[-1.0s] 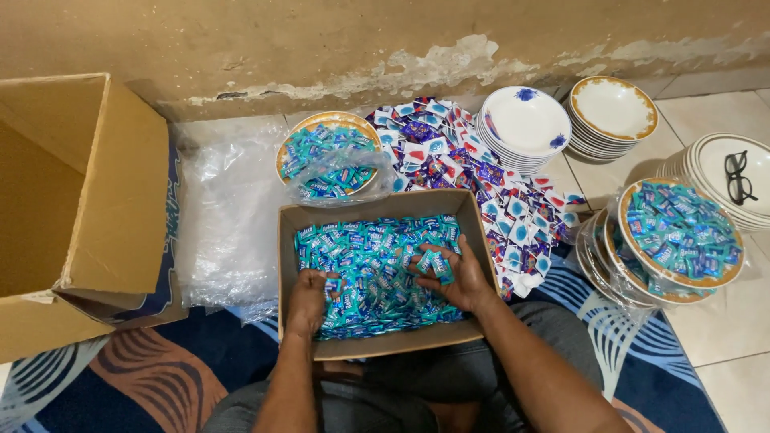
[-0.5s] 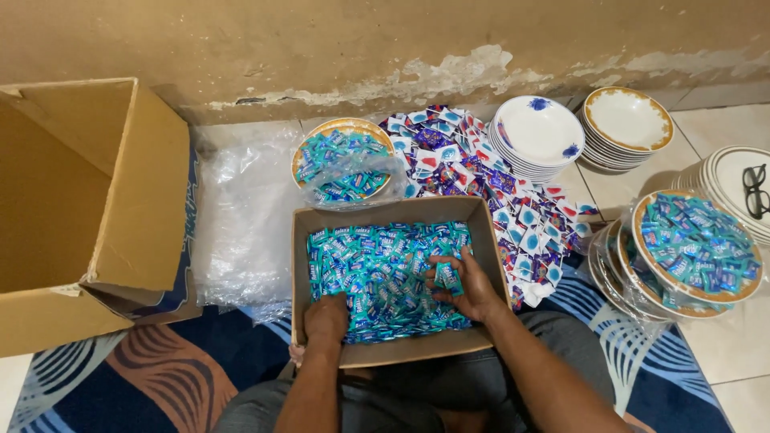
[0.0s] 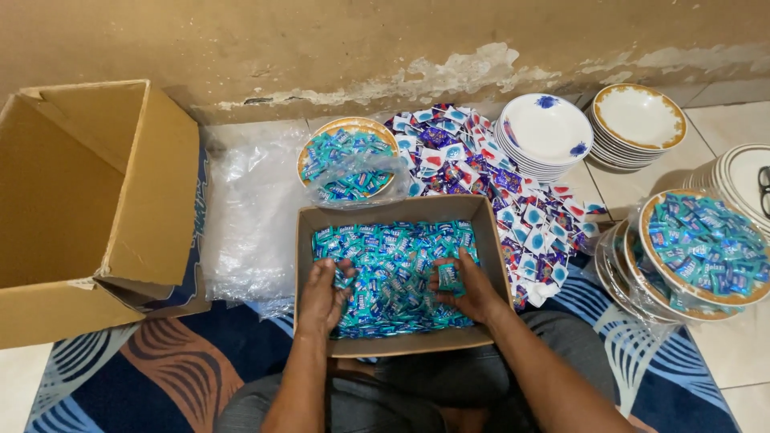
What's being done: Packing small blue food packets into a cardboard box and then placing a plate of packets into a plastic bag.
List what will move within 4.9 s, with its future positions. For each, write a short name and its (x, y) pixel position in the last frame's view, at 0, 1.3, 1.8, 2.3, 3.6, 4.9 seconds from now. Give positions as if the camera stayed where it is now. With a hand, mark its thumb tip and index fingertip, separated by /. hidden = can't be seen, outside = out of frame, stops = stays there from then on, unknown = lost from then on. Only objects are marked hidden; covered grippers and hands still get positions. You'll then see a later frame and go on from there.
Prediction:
gold-rimmed plate of blue packets: (349, 161) (349, 161) (349, 161) (351, 156) (397, 296) (389, 306)
clear plastic bag: (355, 178) (353, 173) (352, 176) (353, 152) (400, 303) (407, 356)
left hand: (330, 261)/(333, 263) (297, 183)/(296, 188) (325, 194)/(311, 191) (295, 161)/(298, 155) (342, 318)/(338, 310) (310, 330)/(306, 327)
right hand: (464, 246)/(435, 262) (355, 203)/(346, 196) (391, 182)/(410, 151) (403, 135)/(405, 130) (460, 292)/(463, 288) (487, 318)/(479, 308)

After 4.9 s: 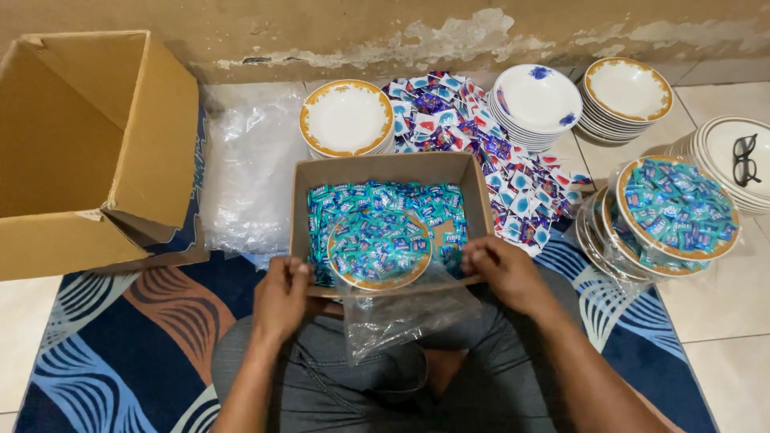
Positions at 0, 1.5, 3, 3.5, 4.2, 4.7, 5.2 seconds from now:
gold-rimmed plate of blue packets: (379, 249) (370, 235) (391, 216) (397, 216) (391, 255) (386, 250) (385, 264)
clear plastic bag: (395, 292) (436, 258) (389, 225) (394, 222) (389, 255) (386, 249) (385, 261)
left hand: (305, 266)/(301, 266) (307, 226)/(332, 223) (289, 253)/(312, 257) (333, 247)/(352, 250) (315, 239)/(341, 231) stops
right hand: (469, 257)/(462, 251) (487, 124)/(443, 168) (443, 199)/(433, 198) (462, 203)/(451, 200) (455, 214)/(419, 217) (449, 212)/(415, 210) (440, 233)/(416, 234)

